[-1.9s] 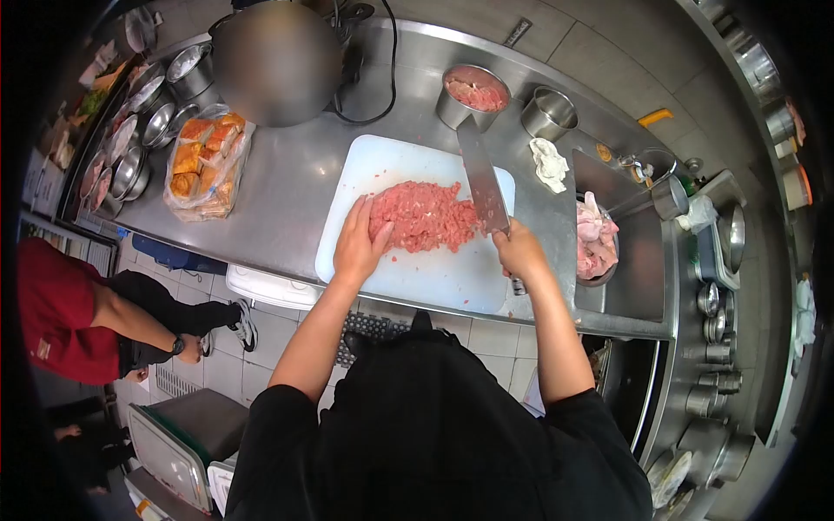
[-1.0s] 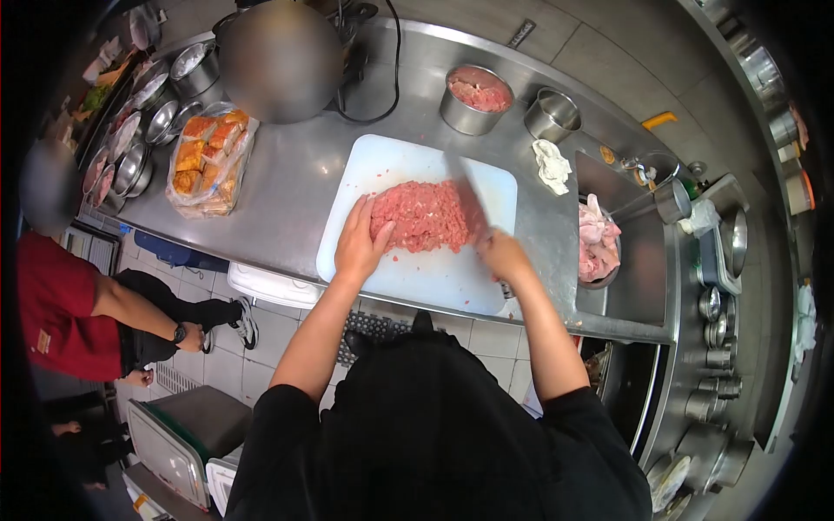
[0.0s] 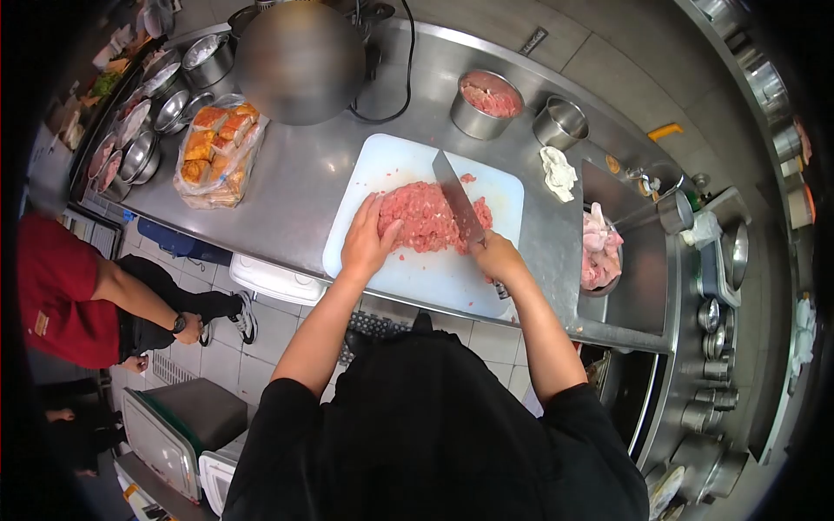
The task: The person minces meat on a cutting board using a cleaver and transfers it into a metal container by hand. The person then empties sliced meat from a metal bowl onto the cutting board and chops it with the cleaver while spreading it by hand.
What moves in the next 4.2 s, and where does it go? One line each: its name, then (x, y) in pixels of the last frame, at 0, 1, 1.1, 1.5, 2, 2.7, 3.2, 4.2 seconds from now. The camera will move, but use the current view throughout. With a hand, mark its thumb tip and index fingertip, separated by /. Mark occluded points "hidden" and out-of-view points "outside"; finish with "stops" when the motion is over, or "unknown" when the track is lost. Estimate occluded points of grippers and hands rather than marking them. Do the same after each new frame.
steel cleaver: (460, 207) (431, 205) (448, 194) (454, 178) (440, 205) (460, 188) (453, 202) (443, 205)
left hand: (397, 220)/(379, 193) (381, 213)/(366, 194) (381, 212)/(367, 193) (382, 214)/(367, 194) (384, 214)/(369, 194) (384, 213)/(369, 194) (385, 213)/(370, 193) (418, 184)/(400, 171)
right hand: (474, 240)/(479, 241) (449, 240)/(453, 238) (462, 227)/(465, 226) (462, 227)/(466, 233) (461, 235)/(465, 239) (471, 230)/(478, 232) (470, 231)/(475, 234) (459, 243)/(460, 243)

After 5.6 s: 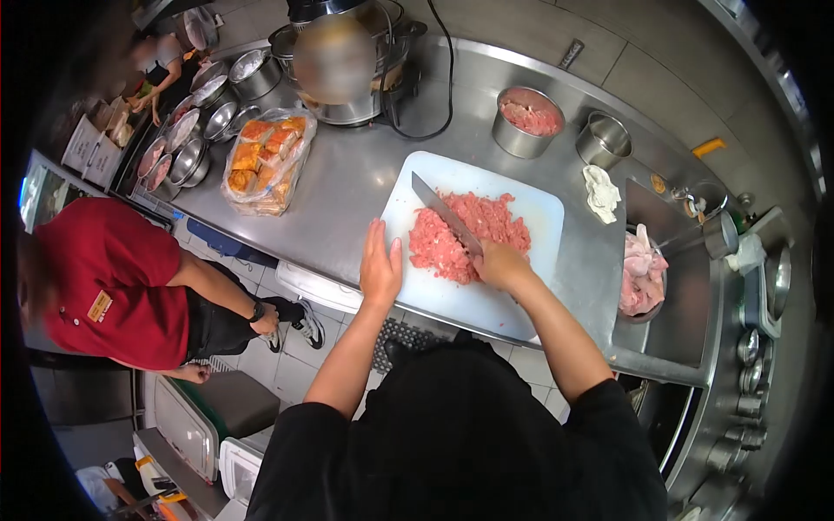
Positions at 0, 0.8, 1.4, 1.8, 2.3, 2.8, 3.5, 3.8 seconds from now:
steel cleaver: (450, 219) (479, 208) (452, 218) (470, 195) (466, 218) (459, 188) (444, 224) (469, 219)
left hand: (396, 238)/(381, 220) (396, 240)/(381, 222) (396, 241)/(379, 222) (396, 240)/(380, 223) (397, 239)/(382, 222) (393, 242)/(377, 224) (388, 240)/(374, 223) (412, 231)/(394, 217)
right hand: (474, 252)/(481, 242) (495, 239)/(503, 233) (480, 251)/(486, 253) (490, 241)/(495, 238) (488, 248)/(495, 247) (478, 237)/(484, 237) (468, 254)/(480, 253) (486, 260)/(490, 263)

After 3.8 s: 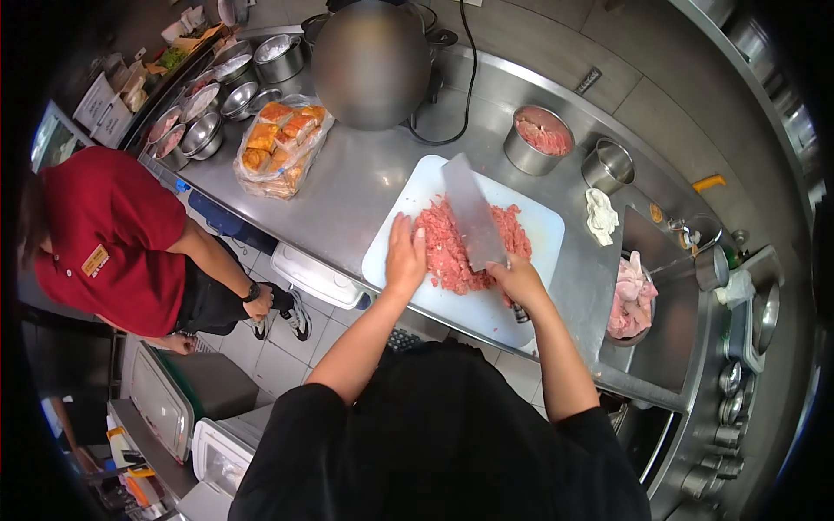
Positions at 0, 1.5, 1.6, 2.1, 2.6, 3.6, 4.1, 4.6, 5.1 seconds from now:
steel cleaver: (477, 224) (566, 261) (562, 259) (488, 226) (504, 210) (517, 212) (476, 228) (477, 201) (464, 225)
pile of minced meat: (457, 247) (492, 240) (495, 240) (479, 238) stops
left hand: (421, 229)/(404, 214) (503, 225)/(502, 204) (507, 223)/(505, 202) (413, 233)/(410, 216) (410, 235)/(408, 220) (411, 236)/(409, 223) (410, 234)/(407, 221) (407, 235)/(403, 220) (406, 233)/(399, 216)
right hand: (489, 264)/(492, 268) (557, 301)/(555, 309) (556, 301)/(556, 308) (497, 260)/(503, 259) (510, 254)/(515, 250) (520, 258)/(523, 253) (487, 265)/(494, 266) (490, 247)/(494, 249) (480, 259)/(486, 257)

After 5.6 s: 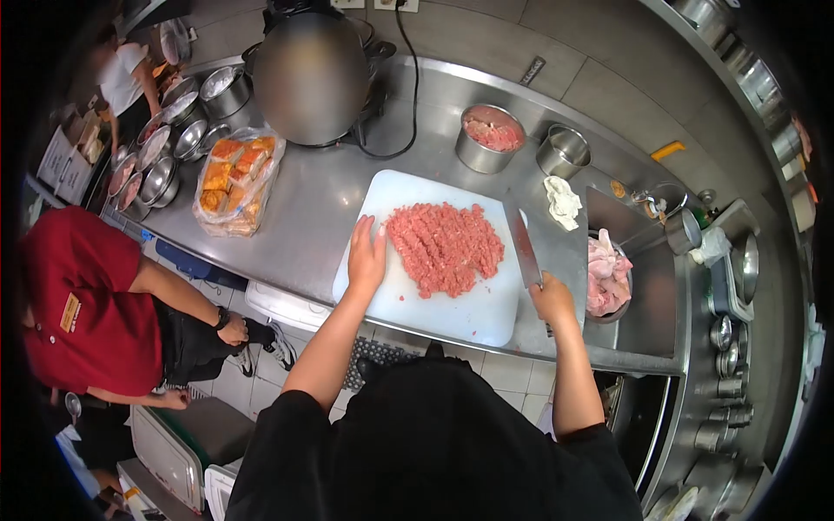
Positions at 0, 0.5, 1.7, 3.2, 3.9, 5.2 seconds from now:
steel cleaver: (524, 249) (451, 240) (519, 283) (524, 287) (459, 315) (503, 269)
pile of minced meat: (444, 246) (436, 256) (433, 227) (419, 242) (427, 240) (427, 255)
small metal container: (563, 151) (563, 151) (572, 147) (314, 211) stops
left hand: (382, 229)/(370, 215) (434, 219)/(413, 200) (569, 168)/(571, 154) (482, 276)/(478, 255) (455, 277)/(454, 249) (431, 217)/(426, 209)
right hand: (534, 281)/(537, 280) (475, 284)/(478, 275) (526, 319)/(527, 322) (533, 324)/(533, 328) (468, 341)/(468, 342) (510, 311)/(515, 308)

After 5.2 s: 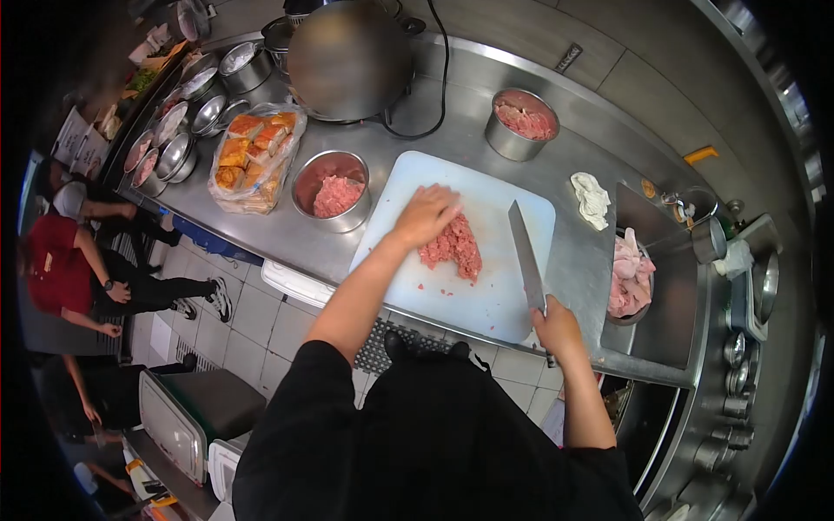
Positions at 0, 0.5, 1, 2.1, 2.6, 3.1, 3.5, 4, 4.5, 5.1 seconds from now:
steel cleaver: (528, 264) (463, 255) (471, 225) (452, 279) (493, 247) (516, 254) (519, 252) (523, 253) (532, 253) (605, 308)
pile of minced meat: (450, 244) (443, 248) (439, 247) (414, 230) (331, 190) (344, 185) (332, 190) stops
large metal bowl: (521, 125) (521, 125) (521, 125) (521, 125) (521, 125) (521, 125) (521, 125) (521, 125) (521, 125) (538, 133)
pile of sliced meat: (525, 120) (525, 120) (525, 120) (525, 120) (525, 120) (525, 120) (525, 120) (525, 120) (525, 120) (513, 168)
left hand: (457, 205)/(451, 195) (435, 217)/(422, 205) (390, 250)/(368, 239) (445, 245)/(425, 217) (332, 154)/(317, 159) (347, 183)/(345, 175) (409, 229)/(406, 217) (397, 265)/(404, 257) (472, 164)/(472, 149) (550, 116)/(526, 125)
right hand: (532, 310)/(536, 307) (477, 304)/(481, 290) (506, 241)/(501, 233) (460, 311)/(465, 315) (503, 296)/(504, 297) (519, 293)/(523, 299) (520, 292)/(523, 296) (522, 291)/(522, 295) (532, 294)/(531, 298) (588, 342)/(586, 345)

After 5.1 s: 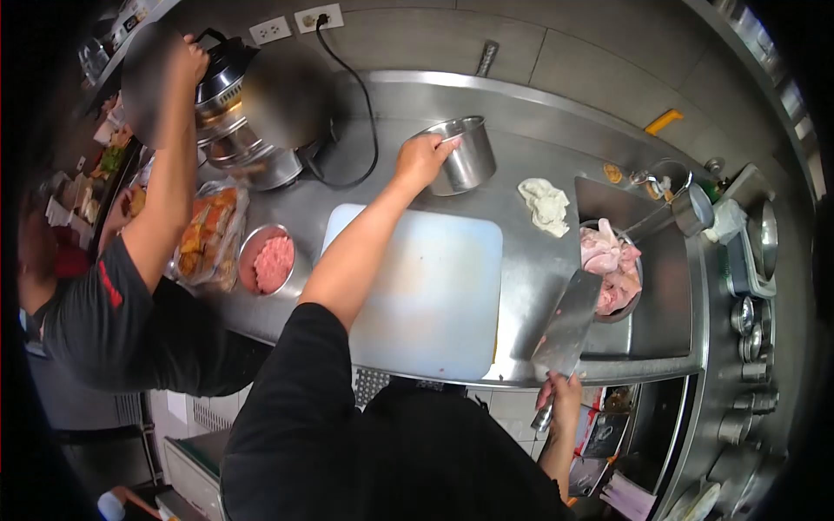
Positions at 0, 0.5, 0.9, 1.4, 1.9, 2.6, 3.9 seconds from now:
steel cleaver: (567, 330) (576, 292) (573, 300) (571, 311) (587, 326) (536, 318) (491, 296)
large metal bowl: (459, 156) (416, 257) (379, 270) (402, 245) (494, 217) (483, 151) (483, 155)
pile of sliced meat: (439, 202) (429, 265) (420, 321) (395, 288) (395, 288) (395, 288) (404, 292)
left hand: (459, 138)/(438, 154) (359, 273)/(381, 275) (340, 293)/(355, 292) (348, 266)/(363, 261) (471, 265)/(475, 261) (466, 164)/(476, 151) (449, 308)/(435, 267)
right hand: (551, 370)/(551, 372) (570, 333)/(567, 336) (568, 341)/(566, 343) (564, 350)/(562, 353) (572, 366)/(569, 367) (526, 368)/(526, 371) (498, 338)/(501, 338)

